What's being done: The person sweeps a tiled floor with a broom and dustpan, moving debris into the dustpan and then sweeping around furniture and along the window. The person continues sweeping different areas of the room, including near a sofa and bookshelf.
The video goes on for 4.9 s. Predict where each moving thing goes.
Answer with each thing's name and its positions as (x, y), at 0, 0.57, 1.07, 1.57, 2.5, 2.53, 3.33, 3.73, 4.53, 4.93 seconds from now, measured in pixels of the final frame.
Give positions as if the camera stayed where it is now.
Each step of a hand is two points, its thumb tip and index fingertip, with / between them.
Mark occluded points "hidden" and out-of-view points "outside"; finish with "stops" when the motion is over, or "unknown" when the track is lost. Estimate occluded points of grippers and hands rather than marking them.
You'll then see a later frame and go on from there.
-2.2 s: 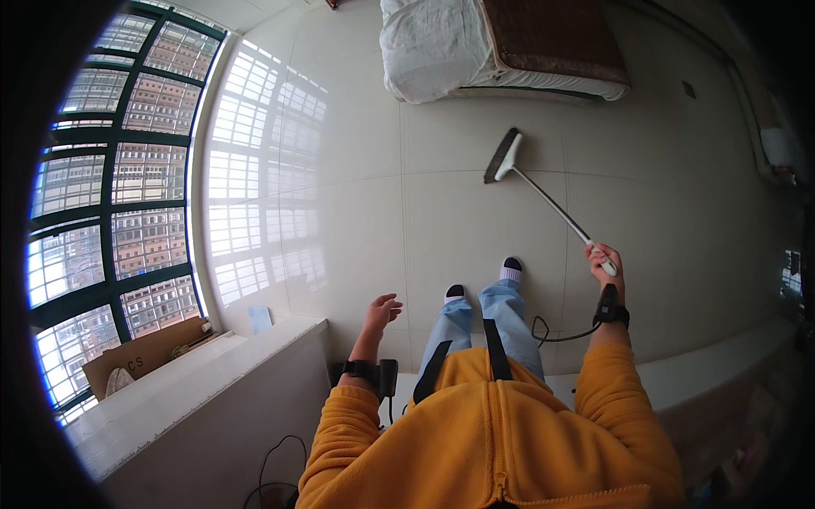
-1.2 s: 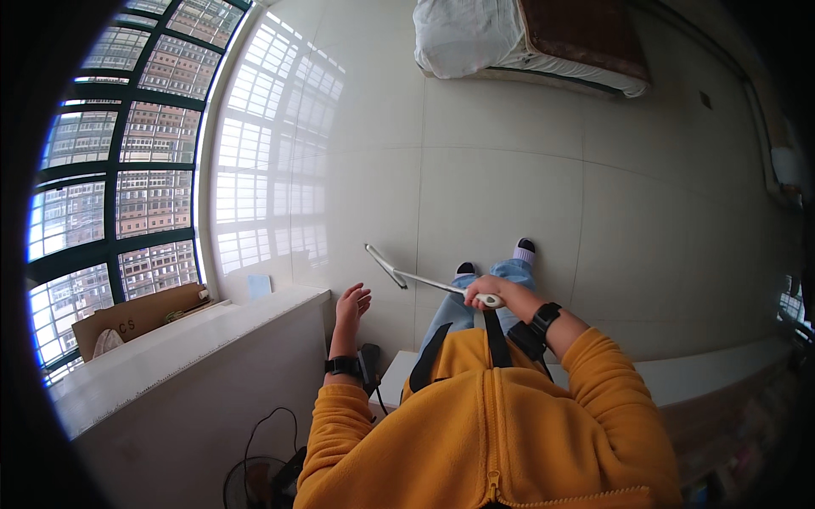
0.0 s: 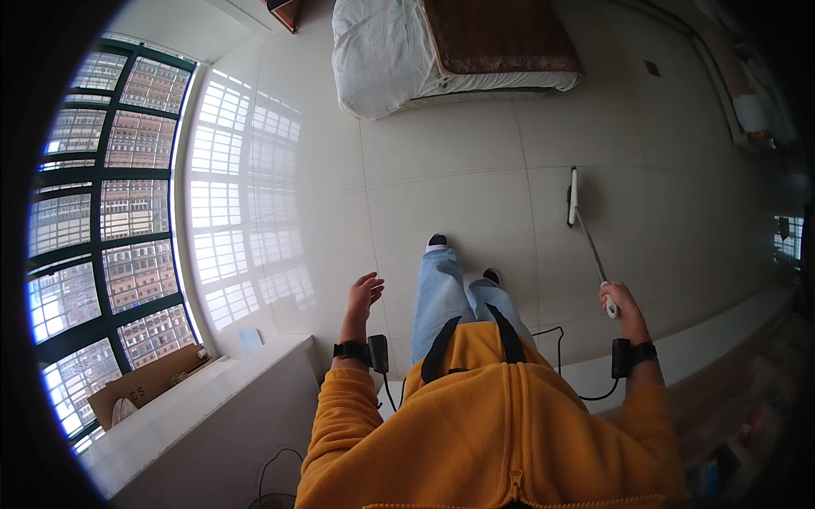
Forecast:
white broom with metal handle: (590, 239) (364, 196) (493, 119) (632, 139) (677, 209) (677, 209) (606, 268) (696, 203) (650, 279) (725, 238)
left hand: (373, 279)/(376, 274) (309, 241)/(313, 237) (326, 216)/(331, 214) (453, 139)/(454, 140) (551, 95)/(548, 98) (554, 92)/(551, 96) (629, 110)/(625, 114) (611, 86)/(609, 90) (654, 122)/(650, 125) (666, 140)/(660, 141)
right hand: (603, 293)/(603, 291) (387, 212)/(390, 215) (527, 147)/(524, 150) (633, 177)/(633, 178) (658, 241)/(656, 242) (654, 244)/(654, 244) (599, 253)/(598, 256) (685, 202)/(686, 202) (651, 280)/(649, 281) (720, 242)/(719, 243)

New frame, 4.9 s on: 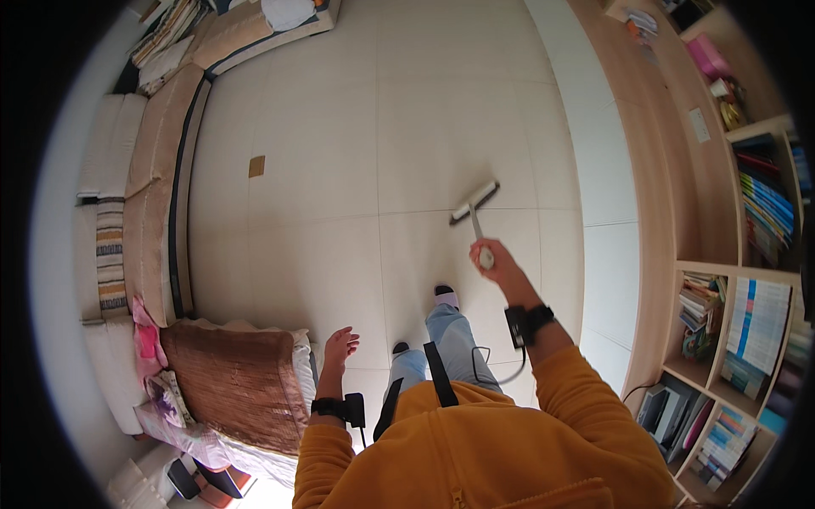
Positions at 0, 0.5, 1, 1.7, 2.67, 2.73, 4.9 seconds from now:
white broom with metal handle: (476, 224) (442, 244) (390, 373) (439, 183) (398, 231) (388, 246) (280, 237)
left hand: (349, 334)/(351, 329) (355, 358)/(356, 351) (359, 416)/(360, 409) (371, 370)/(371, 363) (360, 376)/(360, 370) (360, 380)/(360, 374) (333, 214)/(334, 213)
right hand: (482, 244)/(483, 246) (503, 292)/(506, 297) (415, 360)/(419, 361) (491, 210)/(491, 208) (478, 220)/(476, 217) (464, 234)/(462, 232) (293, 206)/(296, 210)

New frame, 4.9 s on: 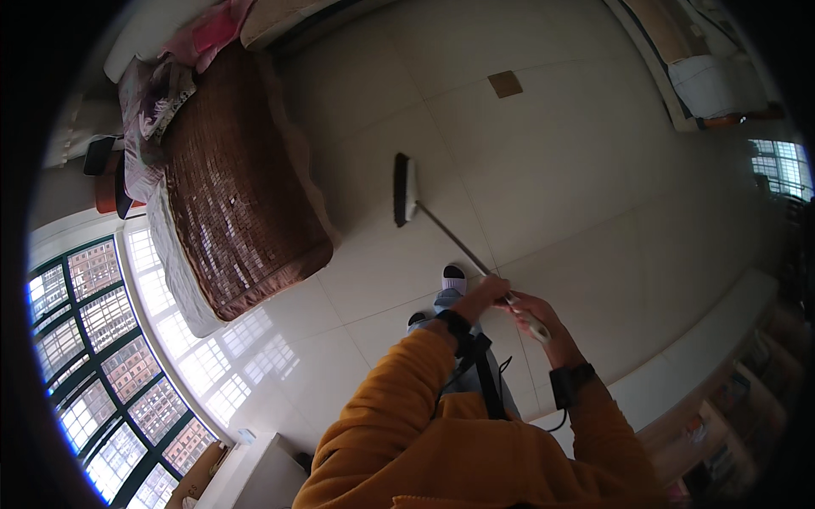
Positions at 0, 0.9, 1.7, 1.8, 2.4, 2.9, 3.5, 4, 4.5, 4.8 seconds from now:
white broom with metal handle: (456, 241) (362, 207) (488, 40) (523, 40) (404, 33) (331, 33) outside outside (549, 8) (604, 31)
left hand: (502, 298)/(503, 297) (409, 214)/(414, 218) (543, 82)/(539, 87) (572, 83)/(571, 86) (457, 51)/(463, 54) (366, 41)/(368, 42) (517, 15)/(515, 20) (449, 2)/(451, 6) (559, 52)/(559, 49) (612, 62)/(607, 66)
right hand: (514, 306)/(508, 303) (429, 223)/(424, 225) (564, 58)/(548, 56) (591, 63)/(576, 61) (484, 35)/(478, 41) (371, 18)/(368, 24) outside outside (583, 27)/(576, 28) (621, 42)/(611, 47)

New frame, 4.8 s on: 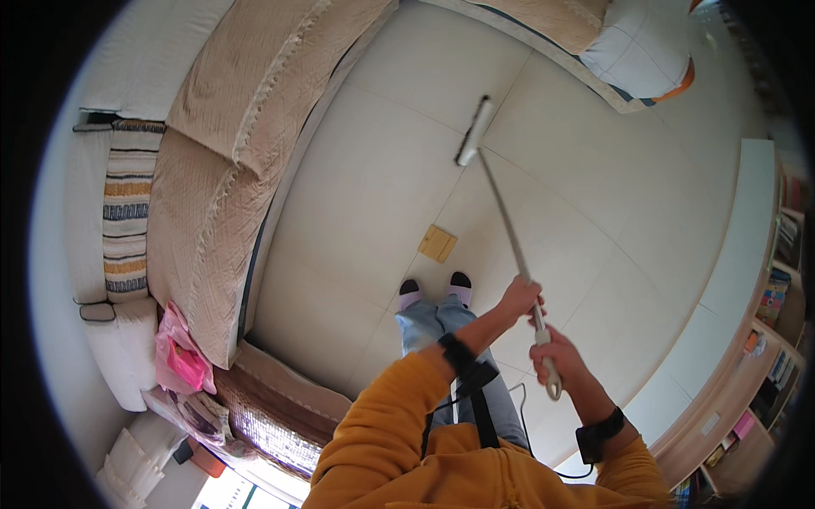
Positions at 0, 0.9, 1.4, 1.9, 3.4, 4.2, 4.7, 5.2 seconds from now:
white broom with metal handle: (509, 232) (556, 272) (441, 281) (581, 316) (416, 336) (525, 272) (380, 166) (594, 183)
left hand: (537, 284)/(534, 287) (567, 328)/(565, 333) (464, 318)/(464, 323) (577, 365)/(574, 369) (438, 334)/(440, 336) (543, 321)/(543, 327) (408, 182)/(408, 187) (603, 241)/(600, 250)
right hand: (537, 352)/(529, 328) (564, 370)/(563, 353) (473, 365)/(472, 355) (569, 408)/(570, 389) (461, 365)/(457, 362) (551, 388)/(543, 367) (426, 192)/(429, 196) (617, 260)/(609, 253)

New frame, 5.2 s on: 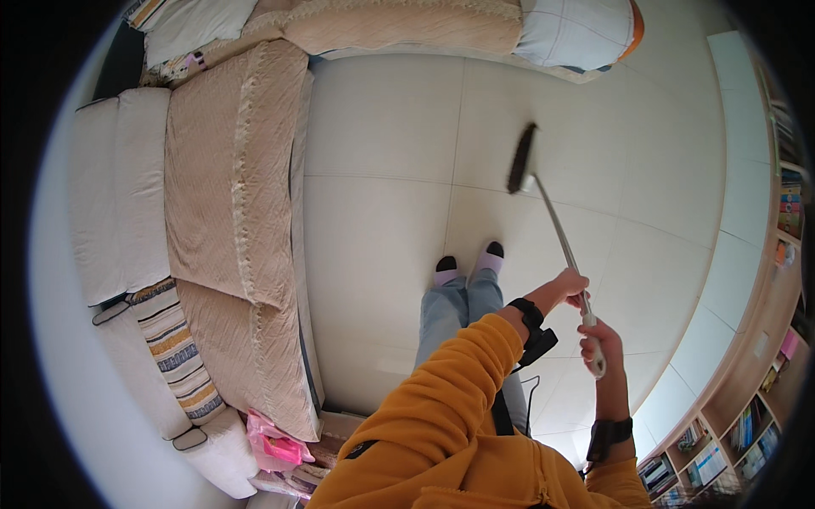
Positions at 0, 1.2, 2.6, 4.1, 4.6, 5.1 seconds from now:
white broom with metal handle: (560, 235) (475, 138) (448, 103) (629, 201) (590, 248) (676, 222)
left hand: (584, 282)/(582, 289) (521, 188)/(517, 203) (475, 152)/(474, 160) (611, 243)/(606, 247) (585, 288)/(581, 293) (654, 256)/(653, 259)
right hand: (585, 329)/(581, 315) (544, 213)/(533, 207) (498, 164)/(489, 159) (606, 273)/(603, 268) (612, 324)/(604, 318) (661, 281)/(655, 277)

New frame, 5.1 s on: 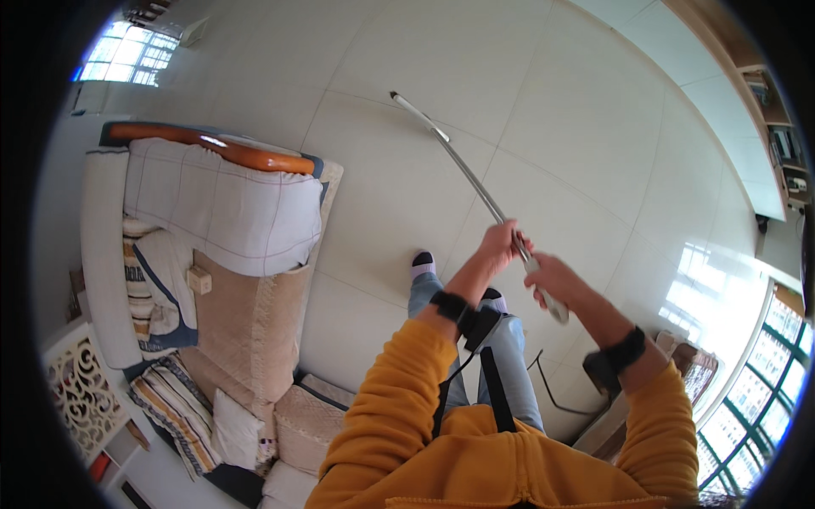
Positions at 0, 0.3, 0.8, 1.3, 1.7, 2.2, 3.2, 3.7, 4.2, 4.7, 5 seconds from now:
white broom with metal handle: (480, 191) (513, 252) (498, 294) (415, 162) (541, 250) (523, 170) (656, 194) (587, 136) (544, 50) (685, 155) (671, 121)
left hand: (518, 226)/(518, 234) (537, 295)/(535, 308) (486, 308)/(478, 313) (405, 228)/(405, 228) (515, 273)/(515, 281) (492, 171)/(498, 181) (483, 109)/(482, 114) (367, 127)/(368, 131) (377, 110)/(379, 113) (431, 78)/(429, 83) (469, 63)/(468, 67)
right hand: (529, 284)/(527, 277) (544, 284)/(529, 293) (485, 295)/(488, 298) (399, 180)/(401, 180) (520, 252)/(520, 256) (484, 180)/(485, 180) (645, 250)/(646, 254) (553, 178)/(552, 171) (582, 126)/(580, 130) (684, 205)/(686, 212) (662, 142)/(662, 143)

